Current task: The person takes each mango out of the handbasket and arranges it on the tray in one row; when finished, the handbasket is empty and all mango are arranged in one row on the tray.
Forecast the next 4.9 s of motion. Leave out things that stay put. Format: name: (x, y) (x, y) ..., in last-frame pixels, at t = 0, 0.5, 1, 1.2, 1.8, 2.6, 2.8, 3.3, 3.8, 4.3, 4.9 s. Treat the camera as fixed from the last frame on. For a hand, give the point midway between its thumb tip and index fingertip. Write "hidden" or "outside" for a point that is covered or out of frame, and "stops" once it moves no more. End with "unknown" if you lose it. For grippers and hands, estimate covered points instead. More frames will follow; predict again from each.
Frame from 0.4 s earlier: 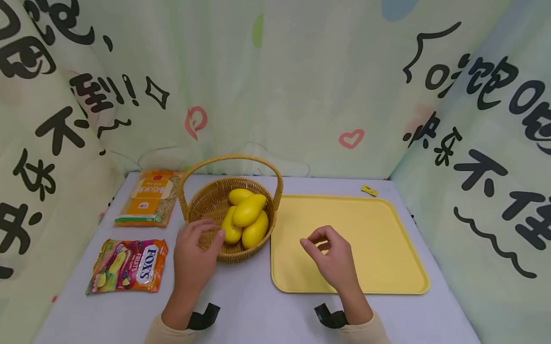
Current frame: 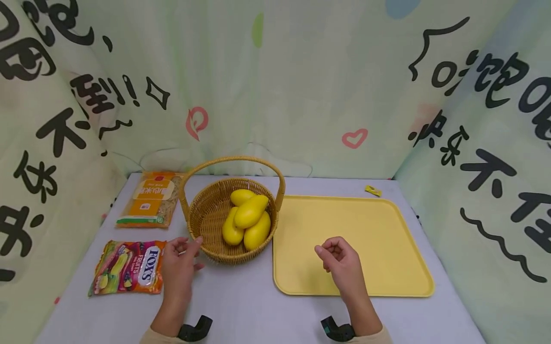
yellow mango: (251, 211) (251, 211) (251, 211) (251, 211) (248, 211) (249, 213) (248, 213) (248, 215) (251, 221) (263, 225) (285, 223)
right hand: (326, 246) (326, 246) (305, 240) (283, 231) (247, 206) (247, 214) (248, 215) (247, 216) (249, 221) (262, 228) (282, 228)

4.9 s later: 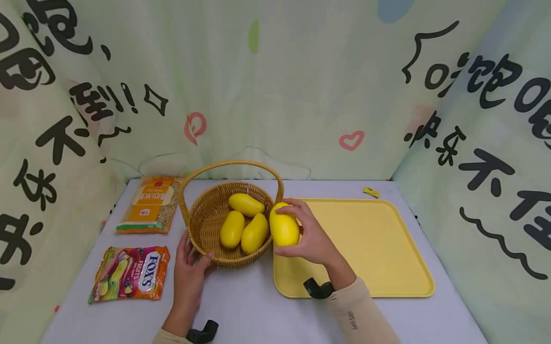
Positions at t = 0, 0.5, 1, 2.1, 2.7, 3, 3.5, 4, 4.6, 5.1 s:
yellow mango: (284, 226) (297, 230) (296, 236) (291, 249) (292, 249) (293, 249) (295, 250) (295, 243) stops
right hand: (282, 230) (296, 234) (293, 241) (289, 254) (290, 255) (292, 254) (300, 254) (311, 247) (280, 232) (252, 226)

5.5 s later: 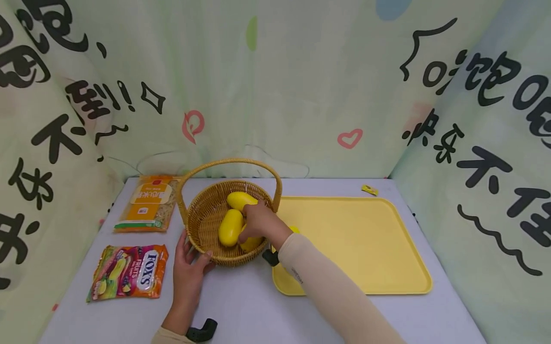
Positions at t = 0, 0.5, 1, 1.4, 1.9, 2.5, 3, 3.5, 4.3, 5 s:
yellow mango: (251, 237) (251, 237) (250, 237) (250, 235) (247, 233) (246, 228) (246, 229) (258, 231) (292, 233) (311, 240)
right hand: (249, 227) (252, 235) (250, 237) (249, 231) (246, 233) (248, 225) (251, 226) (264, 229) (299, 233) (318, 241)

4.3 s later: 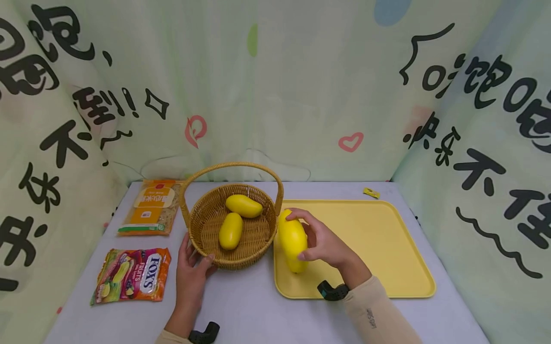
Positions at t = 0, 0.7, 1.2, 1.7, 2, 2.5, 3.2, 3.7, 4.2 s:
yellow mango: (293, 236) (312, 243) (325, 248) (324, 250) (324, 250) (323, 250) stops
right hand: (300, 236) (319, 244) (330, 249) (325, 251) (324, 251) (325, 252) (322, 250) stops

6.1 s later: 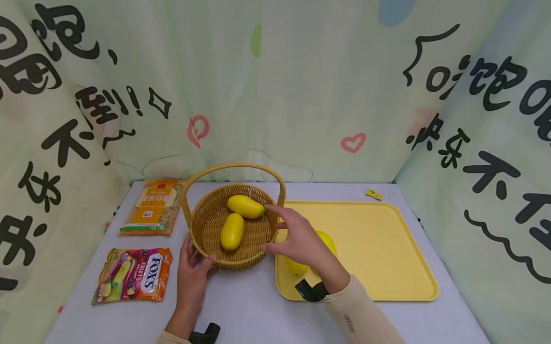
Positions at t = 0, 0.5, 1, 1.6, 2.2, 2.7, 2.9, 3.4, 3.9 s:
right hand: (271, 226) (249, 223) (232, 224) (231, 236) (237, 240) (239, 238) (238, 235) stops

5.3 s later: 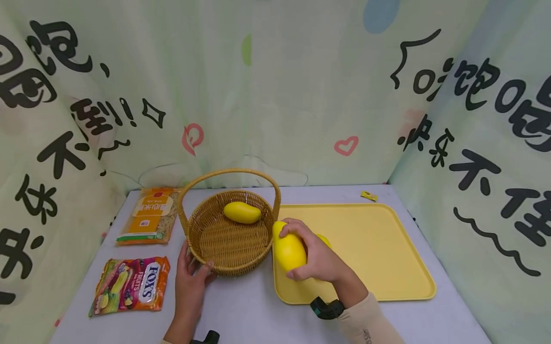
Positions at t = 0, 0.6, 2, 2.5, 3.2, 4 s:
yellow mango: (289, 248) (336, 263) (347, 257) stops
right hand: (291, 253) (335, 265) (345, 257) (343, 259) (344, 259) (352, 256)

